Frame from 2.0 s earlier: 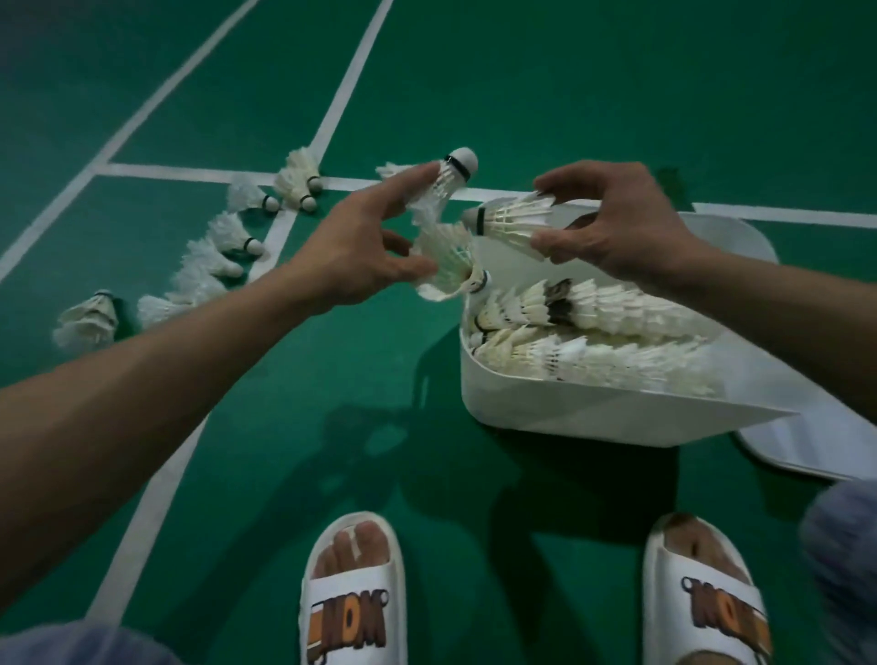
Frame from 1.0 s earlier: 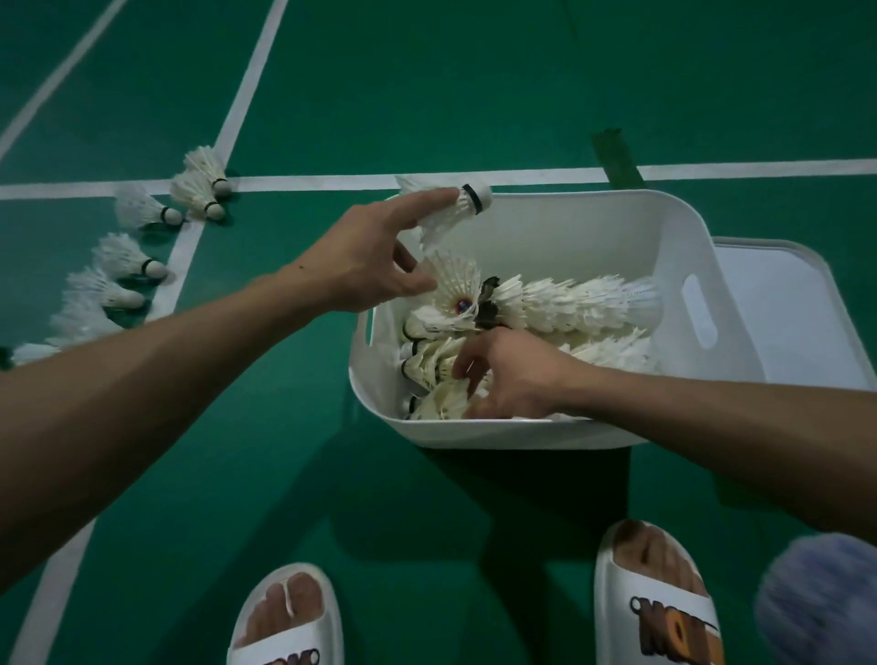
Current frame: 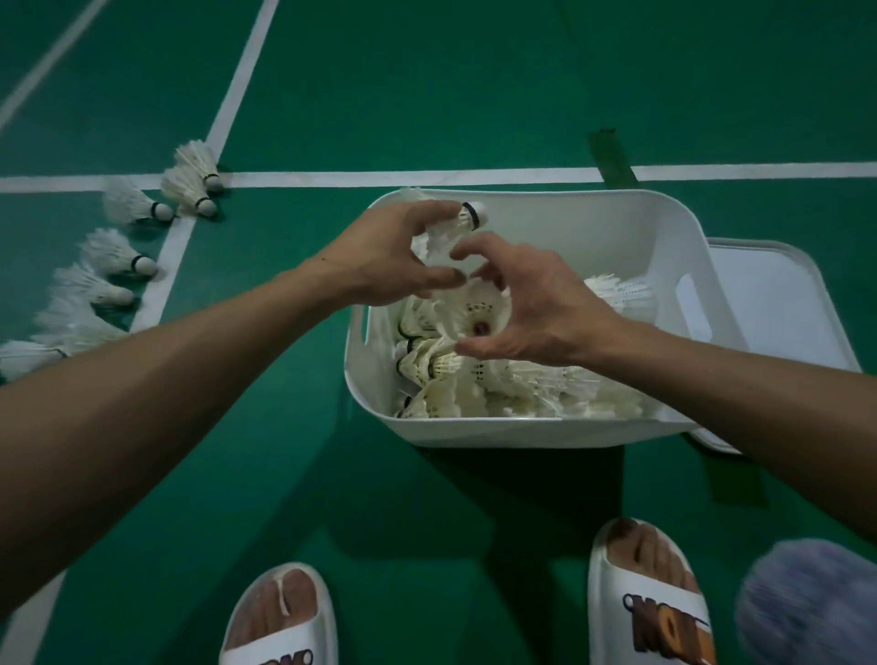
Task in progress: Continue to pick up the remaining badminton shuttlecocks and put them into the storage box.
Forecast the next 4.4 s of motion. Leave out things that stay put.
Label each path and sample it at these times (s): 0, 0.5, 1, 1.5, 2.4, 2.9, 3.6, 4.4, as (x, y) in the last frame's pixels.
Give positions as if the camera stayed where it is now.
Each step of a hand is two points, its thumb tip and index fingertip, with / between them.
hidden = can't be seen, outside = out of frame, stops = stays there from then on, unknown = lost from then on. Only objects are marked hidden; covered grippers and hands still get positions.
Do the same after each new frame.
white feather shuttlecock: (473, 313) (493, 353) (507, 384) (472, 401) (492, 395) hidden hidden hidden
white feather shuttlecock: (449, 228) (459, 245) (458, 253) (464, 262) (541, 324) (516, 374) (513, 386) (514, 386)
left hand: (468, 279)/(464, 202) (455, 242)/(465, 234) (456, 253)/(469, 238) (455, 250)/(474, 221) (510, 321)/(511, 266) (498, 383)/(486, 384) (497, 396)/(503, 377) (495, 379)/(496, 352)
right hand: (454, 351)/(448, 253) (522, 364)/(496, 320) (530, 391)/(498, 355) (481, 409)/(459, 368) (532, 346)/(508, 272) (503, 398)/(489, 328) (523, 422)/(509, 357) (518, 391)/(508, 336)

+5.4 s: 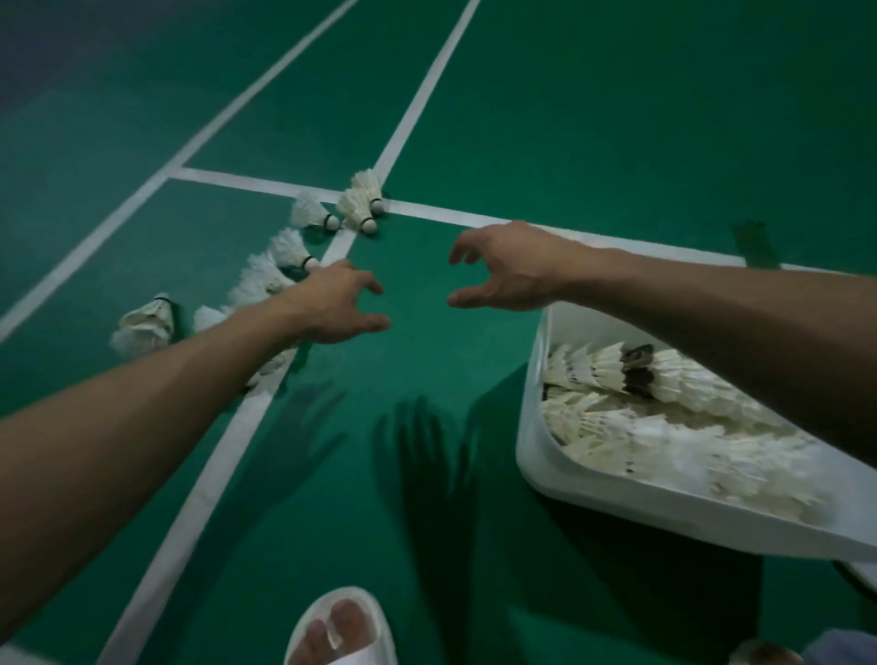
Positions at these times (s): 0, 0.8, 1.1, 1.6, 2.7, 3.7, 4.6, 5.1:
white feather shuttlecock: hidden (263, 340) (285, 340) (358, 336) (546, 273) (780, 408) (778, 487) (733, 487)
white feather shuttlecock: hidden (221, 368) (249, 365) (304, 340) (521, 277) (708, 353) (741, 356) (736, 358)
white feather shuttlecock: hidden (226, 320) (244, 324) (279, 353) (488, 280) (672, 339) (704, 345) (699, 347)
left hand: (394, 322)/(380, 290) (243, 327)/(213, 305) (254, 339)/(247, 311) (291, 341)/(296, 310) (527, 287)/(536, 227) (706, 367)/(720, 327) (746, 373)/(753, 331) (736, 372)/(748, 332)
right hand: (441, 299)/(449, 257) (283, 312)/(286, 279) (280, 352)/(248, 311) (329, 328)/(303, 295) (563, 238)/(533, 209) (785, 421)/(761, 371) (764, 496)/(769, 462) (751, 510)/(725, 474)

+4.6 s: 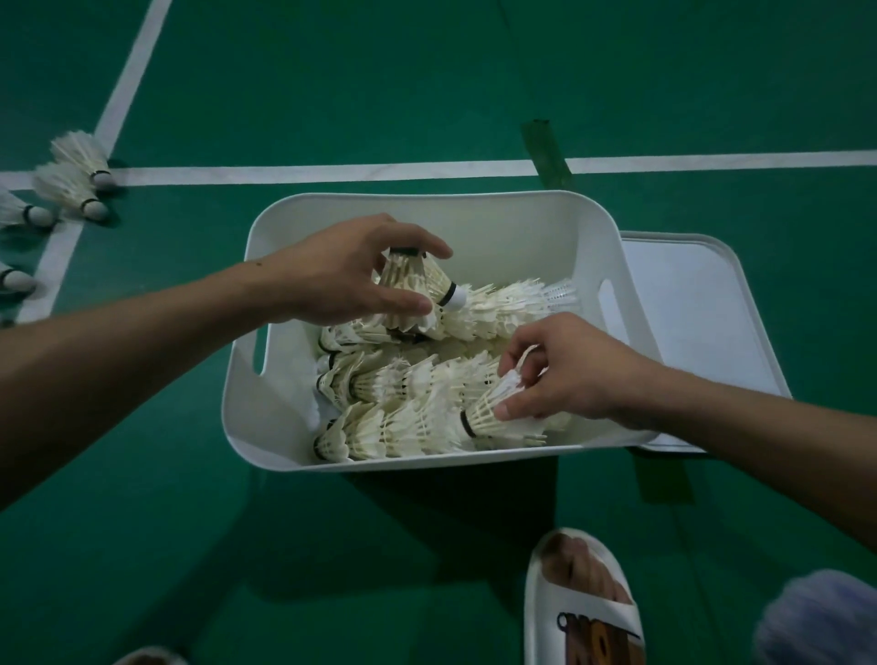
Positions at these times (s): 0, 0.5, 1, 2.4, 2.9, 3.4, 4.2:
white feather shuttlecock: (496, 410) (468, 419) (450, 418) (454, 421) (454, 421) (454, 421) hidden
white feather shuttlecock: (437, 285) (436, 287) (437, 285) (513, 373) (505, 414) (483, 419) (478, 420)
white feather shuttlecock: (403, 282) (404, 284) (407, 280) (420, 309) (422, 308) (423, 306) (494, 331)
left hand: (436, 304)/(459, 251) (433, 305)/(459, 253) (437, 303)/(460, 246) (434, 340)/(458, 275) (439, 341)/(460, 279) (438, 328)/(459, 272) (489, 346)/(475, 292)
right hand: (495, 419)/(502, 381) (496, 432)/(478, 401) (471, 427)/(454, 372) (507, 385)/(498, 344) (490, 430)/(497, 383) (483, 441)/(481, 389) (488, 364)/(486, 308)

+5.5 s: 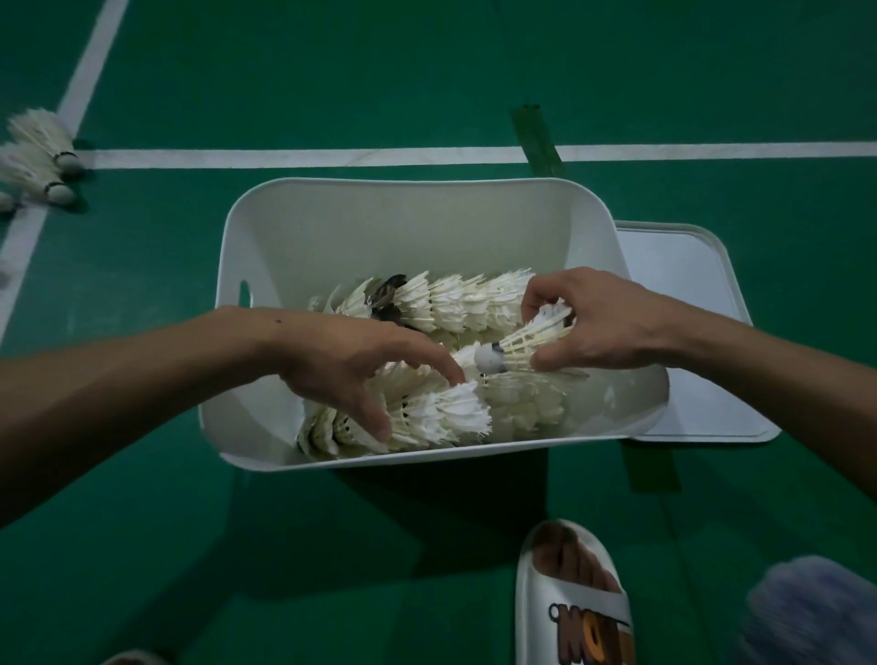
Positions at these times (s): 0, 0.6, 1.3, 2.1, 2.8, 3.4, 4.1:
white feather shuttlecock: (528, 346) (510, 392) (501, 413) (475, 417) hidden hidden hidden
left hand: (402, 444)/(477, 386) (401, 449)/(481, 347) (390, 432)/(471, 399) (391, 344)/(411, 282) (11, 335)/outside outside outside
right hand: (524, 357)/(520, 323) (488, 431)/(474, 377) (506, 439)/(481, 383) (439, 352)/(442, 298) outside outside outside

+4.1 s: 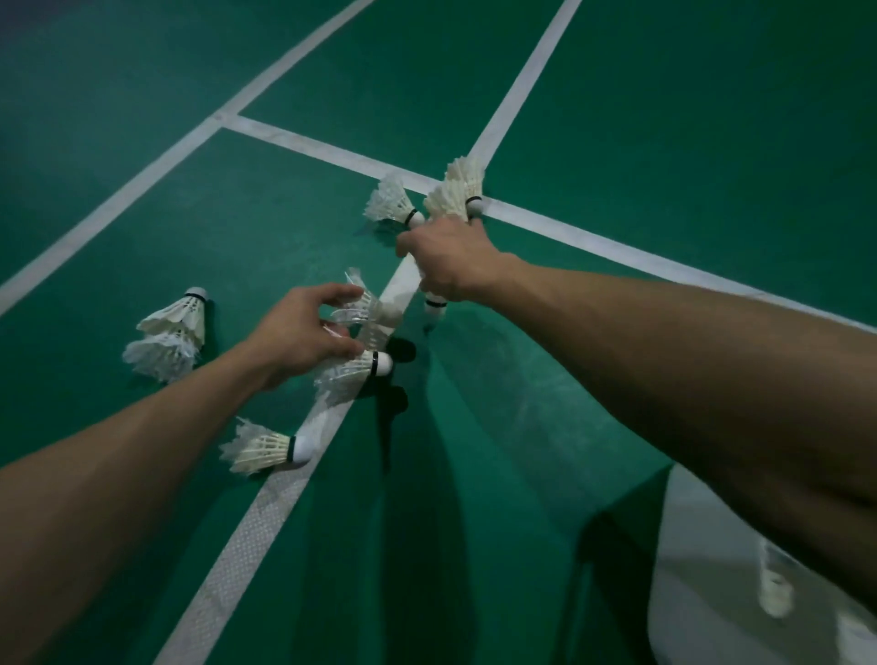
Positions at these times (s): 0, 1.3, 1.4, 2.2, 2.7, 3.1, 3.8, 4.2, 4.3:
white feather shuttlecock: (434, 298) (869, 626) (858, 612) outside outside hidden hidden hidden hidden
white shuttlecock without band: (364, 306) outside outside outside outside (870, 613) outside stops
white feather shuttlecock: (355, 367) outside outside outside outside (857, 523) outside outside outside
left hand: (363, 353)/(363, 291) outside outside outside (870, 560)/outside (816, 528)/(843, 435) outside outside outside
right hand: (424, 261)/(401, 245) (767, 570)/(776, 518) (747, 569)/(760, 513) outside (861, 579)/outside (804, 620)/(804, 501) outside outside outside

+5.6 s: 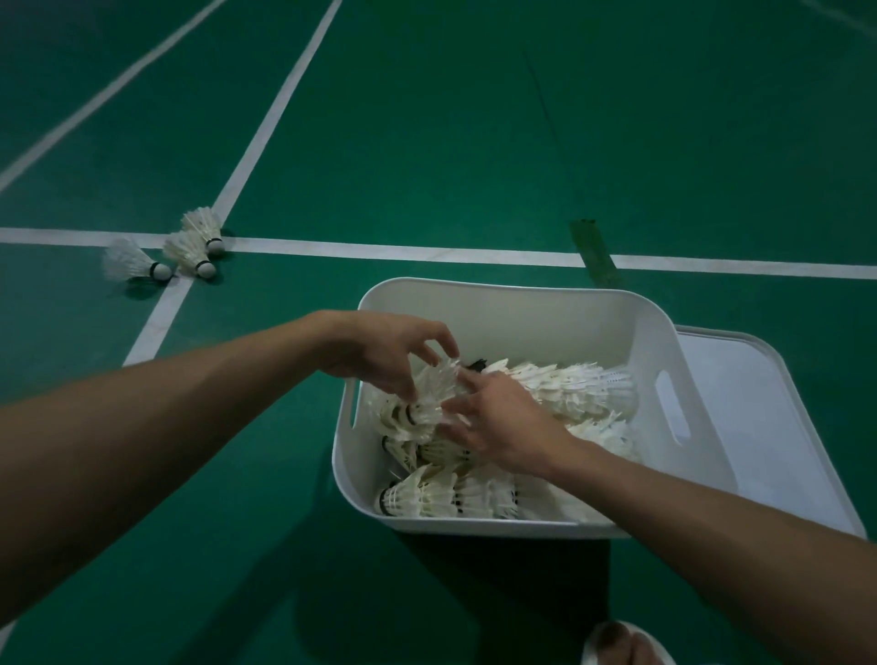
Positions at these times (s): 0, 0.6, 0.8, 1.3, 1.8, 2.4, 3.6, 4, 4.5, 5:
white feather shuttlecock: (433, 395) (436, 399) (433, 394) (409, 404) hidden hidden hidden hidden hidden hidden
white feather shuttlecock: (134, 263) (134, 263) (134, 263) (134, 263) (134, 263) (134, 263) (170, 269) (228, 290) (294, 242) (348, 296)
cream feather shuttlecock: (189, 255) (189, 255) (189, 255) (189, 255) (189, 255) (189, 255) (199, 259) (248, 263) (326, 205) (376, 244)
cream feather shuttlecock: (204, 229) (204, 229) (204, 229) (204, 229) (204, 229) (204, 229) (247, 252) (295, 238) (406, 195) (511, 292)
left hand: (408, 402)/(459, 360) (414, 415)/(444, 361) (427, 407)/(452, 348) (333, 337)/(327, 280) (188, 304)/(165, 279) (200, 265)/(165, 226) (195, 273)/(183, 243) (237, 283)/(233, 247) (324, 237)/(313, 185) (370, 286)/(373, 209)
right hand: (433, 426)/(436, 413) (424, 443)/(441, 370) (421, 441)/(439, 363) (341, 303)/(359, 268) (224, 284)/(232, 244) (219, 255)/(212, 217) (261, 244)/(239, 224) (290, 233)/(289, 219) (403, 195)/(412, 174) (520, 304)/(521, 264)

